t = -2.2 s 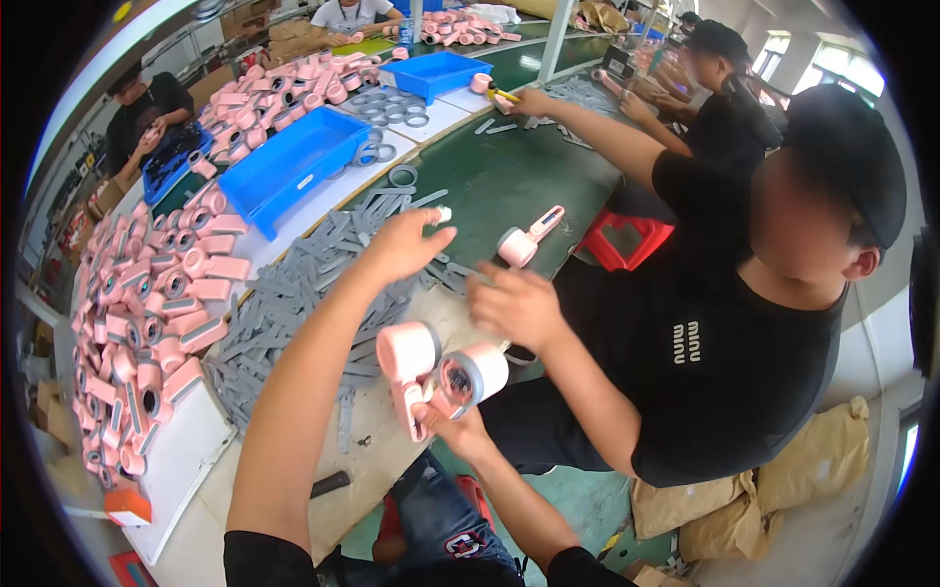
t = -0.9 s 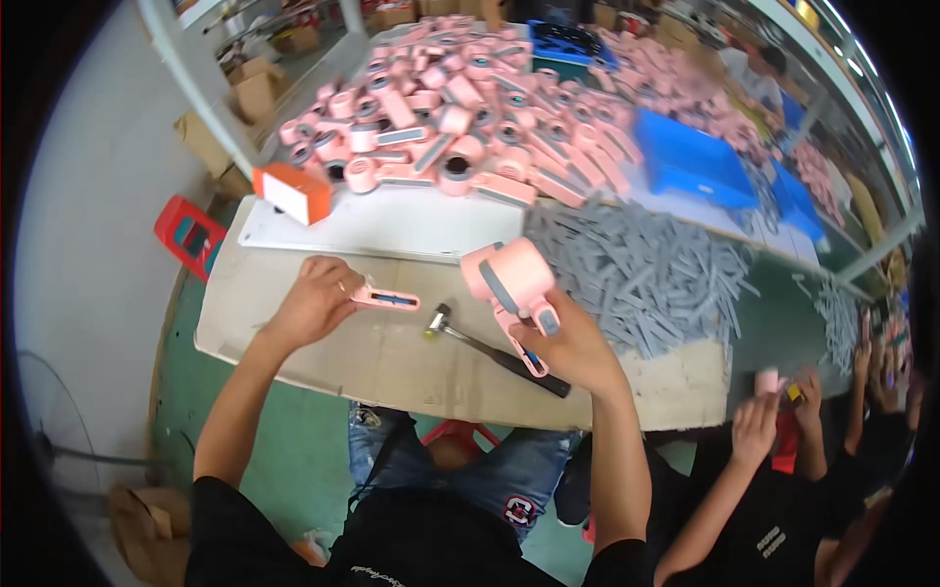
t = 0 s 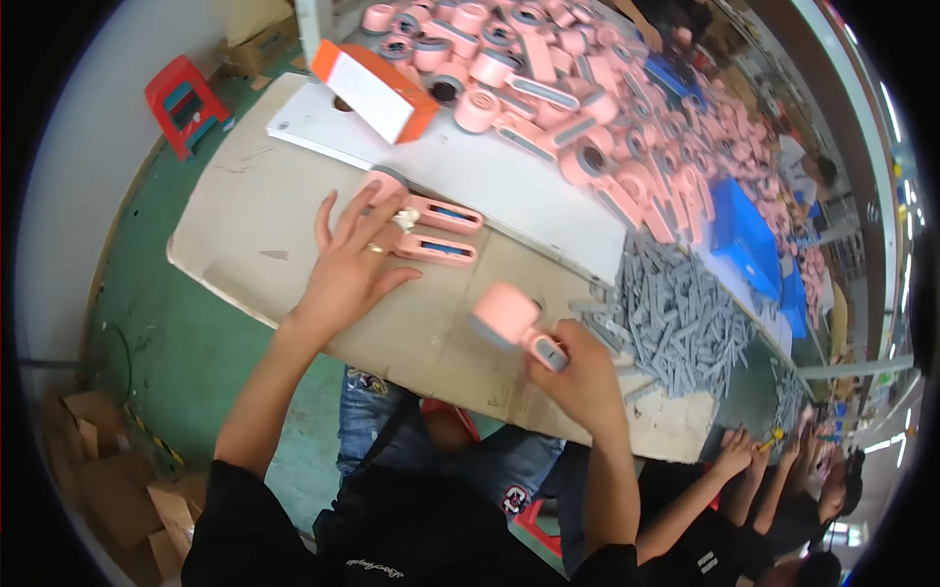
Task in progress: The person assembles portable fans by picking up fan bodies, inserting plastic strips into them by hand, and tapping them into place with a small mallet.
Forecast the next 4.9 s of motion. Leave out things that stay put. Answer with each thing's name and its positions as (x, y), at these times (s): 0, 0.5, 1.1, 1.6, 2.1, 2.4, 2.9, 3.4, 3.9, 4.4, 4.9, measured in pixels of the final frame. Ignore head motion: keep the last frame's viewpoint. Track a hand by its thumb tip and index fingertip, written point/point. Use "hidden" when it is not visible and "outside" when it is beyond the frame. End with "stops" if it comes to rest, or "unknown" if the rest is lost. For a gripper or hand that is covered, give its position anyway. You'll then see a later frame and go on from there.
pink portable fan body: (521, 329) (483, 359) (519, 375) (560, 379) (550, 374) stops
small mallet with yellow tip: (536, 343) (545, 343) (560, 361) (601, 376) (578, 358) stops
left hand: (410, 283)/(410, 228) (457, 368)/(467, 337) (505, 346)/(480, 332) (526, 387)/(537, 367) (532, 374)/(530, 362) (530, 374)/(527, 366) (527, 374)/(531, 363) (528, 382)/(533, 370) (526, 375)/(539, 345) stops
right hand: (530, 354)/(540, 330) (559, 372)/(579, 354) (531, 399)/(547, 363) (595, 407)/(598, 399) (560, 410)/(564, 384) (552, 410)/(555, 384) (553, 414)/(558, 386) (557, 408)/(559, 380) (560, 406)/(556, 383) (551, 402)/(550, 378) (608, 423)/(607, 373)

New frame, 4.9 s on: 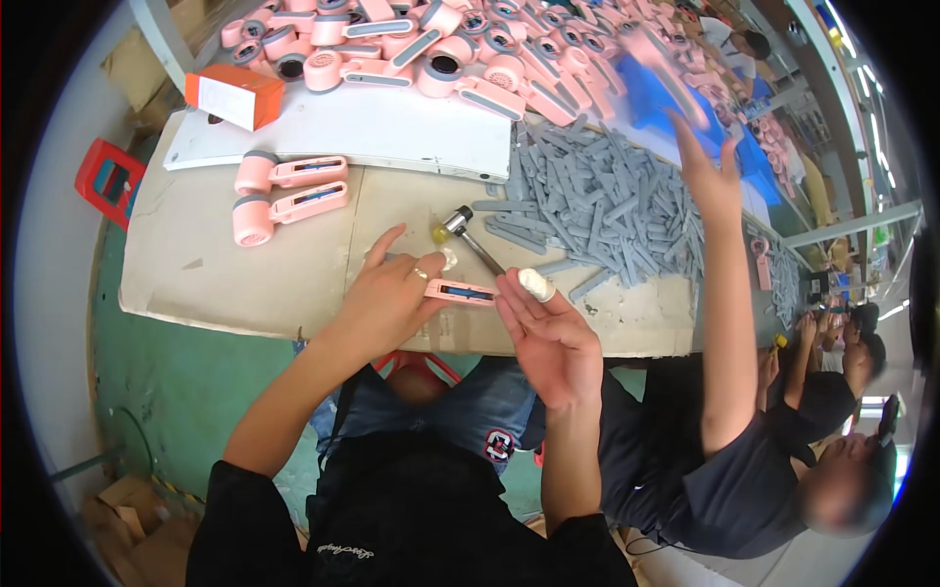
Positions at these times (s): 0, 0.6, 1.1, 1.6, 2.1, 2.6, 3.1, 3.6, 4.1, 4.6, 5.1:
pink portable fan body: (441, 289) (440, 278) (440, 278) (440, 278) (409, 283) (410, 285) (428, 287) (434, 284) (443, 286) (437, 282) (469, 277)
small mallet with yellow tip: (486, 258) (486, 258) (486, 258) (486, 258) (486, 258) (486, 258) (486, 258) (486, 258) (486, 258) (508, 271) (555, 333)
gray plastic strip: (557, 266) (557, 266) (555, 270) (488, 278) (452, 285) (447, 291) (458, 294) (463, 290) (472, 290) (456, 283) (492, 279)
left hand: (444, 307)/(443, 267) (486, 234)/(480, 221) (533, 265)/(530, 252) (471, 300)/(463, 274) (435, 303)/(427, 259) (434, 305)/(427, 268) (430, 305)/(420, 294) (432, 301)/(436, 288) (431, 299)/(448, 289) (414, 290)/(432, 281) (453, 287)/(460, 282)
right hand: (541, 327)/(524, 272) (623, 314)/(603, 327) (601, 325)/(587, 327) (514, 298)/(508, 284) (483, 305)/(483, 291) (483, 305)/(479, 287) (484, 297)/(503, 289) (482, 283)/(474, 291) (495, 280)/(494, 295) (519, 311)/(528, 309) (545, 378)/(554, 344)

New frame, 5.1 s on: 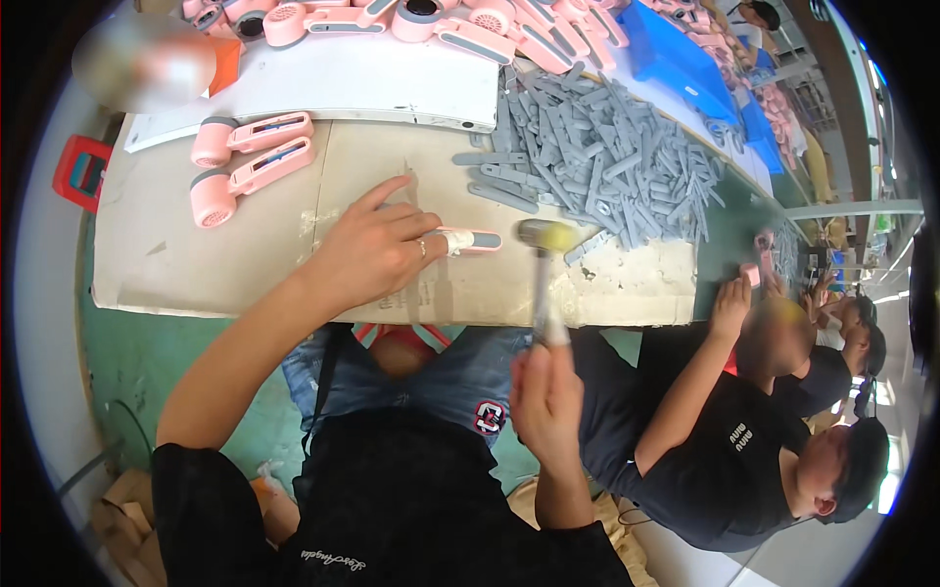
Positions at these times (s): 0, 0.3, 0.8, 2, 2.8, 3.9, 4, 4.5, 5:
pink portable fan body: (444, 241) (443, 241) (460, 233) (438, 227) (388, 63) hidden hidden hidden hidden
pink portable fan body: (250, 178) (250, 178) (250, 178) (250, 178) (250, 178) (286, 199) (352, 222) (334, 226) (334, 226)
small mallet with yellow tip: (545, 301) (514, 307) (546, 306) (456, 301) (536, 241) (593, 270) (624, 287) (647, 305) (537, 273)
gray plastic strip: (473, 241) (472, 243) (418, 284) (408, 247) hidden hidden hidden hidden hidden
gray plastic strip: (587, 247) (587, 247) (587, 247) (587, 247) (587, 247) (587, 247) (587, 247) (587, 237) (475, 250)
left hand: (429, 251)/(437, 244) (429, 252)/(438, 244) (434, 272)/(451, 264) (400, 261)/(374, 205) (326, 125)/(319, 103) (279, 213)/(277, 195) (336, 239)/(337, 218) (578, 251)/(566, 240) (483, 282)/(486, 283)
right hand: (535, 352)/(544, 312) (515, 354)/(525, 316) (545, 346)/(530, 331) (466, 354)/(474, 308) (532, 273)/(518, 287) (555, 280)/(554, 295) (590, 291)/(585, 299) (613, 300)/(607, 314) (504, 284)/(506, 277)

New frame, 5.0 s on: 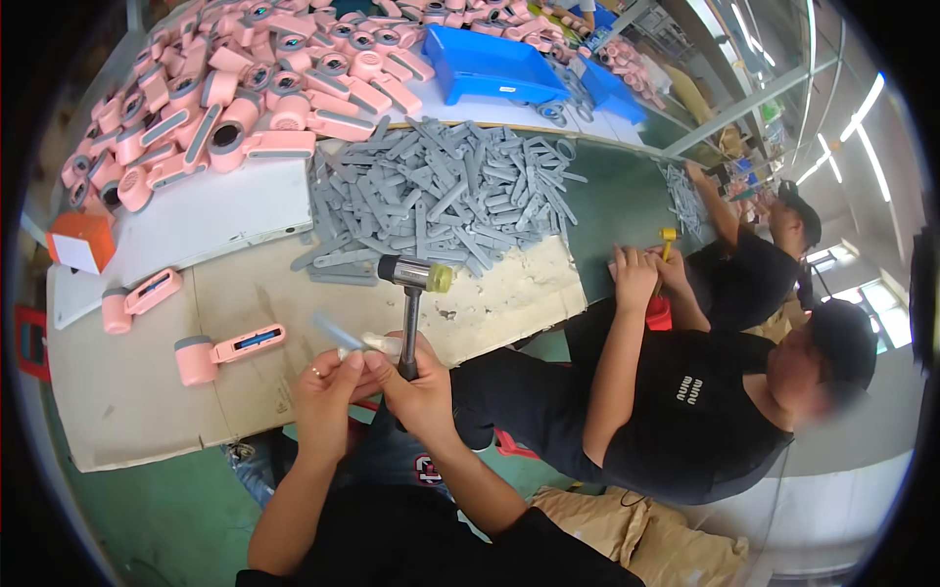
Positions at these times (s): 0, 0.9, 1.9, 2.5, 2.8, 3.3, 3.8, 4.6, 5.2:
pink portable fan body: (228, 351) (239, 349) (258, 344) (256, 344) (257, 345) (259, 344) (287, 335) (284, 320) (281, 317)
small mallet with yellow tip: (410, 332) (305, 302) (312, 295) (344, 326) (352, 353) (366, 359) (389, 355) (341, 348) (341, 349)
gray plastic strip: (341, 333) (257, 342) (274, 335) (275, 334) (276, 334) (279, 334) (296, 376) (272, 333) (272, 329)
left hand: (361, 358)/(367, 356) (254, 350)/(231, 324) (257, 353)/(256, 344) (260, 350)/(262, 341) (258, 350)/(260, 345) (261, 351)/(262, 343) (298, 355)/(309, 345) (272, 370)/(268, 348) (273, 370)/(268, 347)
right hand: (380, 353)/(383, 345) (295, 332)/(310, 335) (290, 316)/(300, 327) (353, 360)/(360, 378) (365, 393)/(364, 393) (372, 400)/(371, 380) (399, 386)/(389, 394) (354, 387)/(363, 370) (357, 398)/(361, 374)

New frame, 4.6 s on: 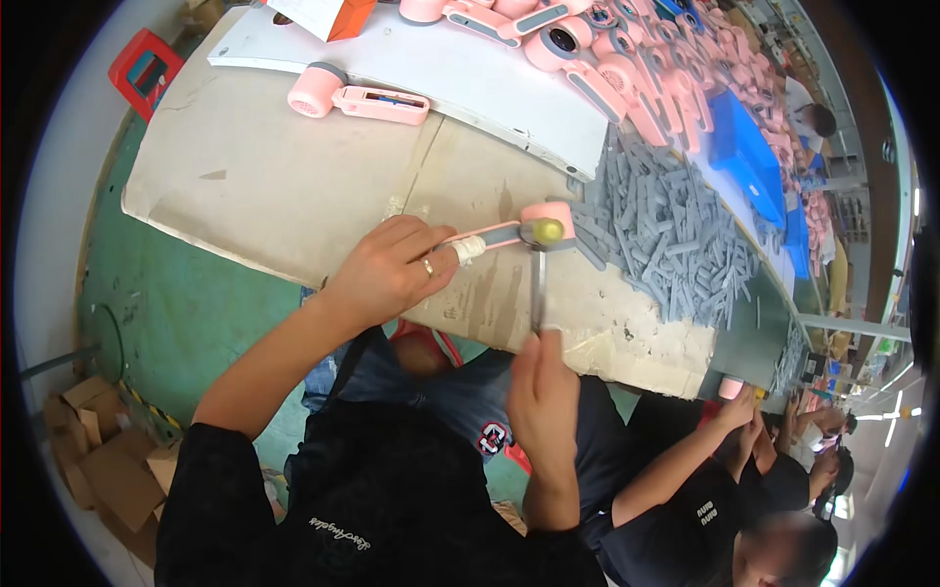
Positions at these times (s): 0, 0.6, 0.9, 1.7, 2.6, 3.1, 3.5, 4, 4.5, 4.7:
pink portable fan body: (507, 235) (506, 230) (509, 234) (517, 73) hidden hidden hidden hidden hidden hidden
pink portable fan body: (354, 100) (354, 100) (354, 100) (354, 100) (347, 104) (428, 224) (428, 224) (428, 224) (459, 239) (452, 236)
small mallet with yellow tip: (539, 296) (541, 298) (516, 295) (582, 282) (585, 297) (661, 319) (660, 321) (658, 304) (631, 285) (562, 254)
gray plastic strip: hidden hidden hidden hidden hidden hidden (626, 234) (618, 284) (570, 274) (506, 264)
left hand: (446, 267)/(468, 247) (446, 267)/(467, 246) (461, 255)/(457, 202) (438, 103)/(434, 80) (355, 132)/(362, 105) (540, 248)/(555, 229) (610, 232)/(621, 231) (604, 279)/(609, 275) (475, 261)/(482, 216) (461, 253)/(473, 211)
right hand: (532, 340)/(542, 328) (530, 352)/(541, 331) (511, 348)/(533, 305) (570, 310)/(554, 323) (552, 316)/(550, 323) (631, 321)/(624, 326) (628, 322)/(620, 322) (632, 311)/(606, 312) (581, 302)/(578, 311) (534, 289)/(541, 296)

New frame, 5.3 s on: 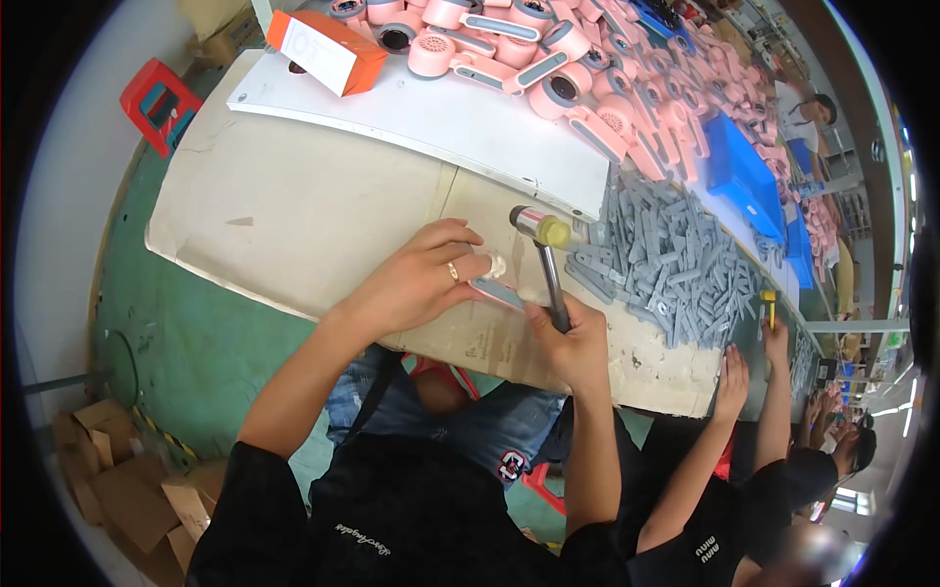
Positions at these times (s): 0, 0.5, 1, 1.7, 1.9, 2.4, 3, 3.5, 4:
pink portable fan body: (470, 282) (483, 290) (485, 287) (486, 283) (485, 280) (527, 296) stops
small mallet with yellow tip: (554, 286) (553, 287) (558, 293) (560, 368) (545, 359) (601, 373) (616, 382) (566, 367) (590, 392)
gray plastic strip: (499, 293) (508, 295) (512, 297) (519, 298) (515, 294) (481, 341) (509, 298) stops
left hand: (474, 292)/(482, 262) (474, 294)/(473, 288) (482, 293)/(491, 292) (485, 296)/(487, 289) (485, 295)/(488, 289) (505, 325)/(523, 321) (467, 316)/(481, 304) stops
right hand: (531, 305)/(535, 312) (531, 298)/(518, 307) (549, 308)/(536, 312) (548, 406)/(565, 369) (545, 404)/(560, 370) (593, 403)/(577, 389) (588, 423)/(605, 380) (545, 410)/(570, 374) (560, 431)/(591, 384)

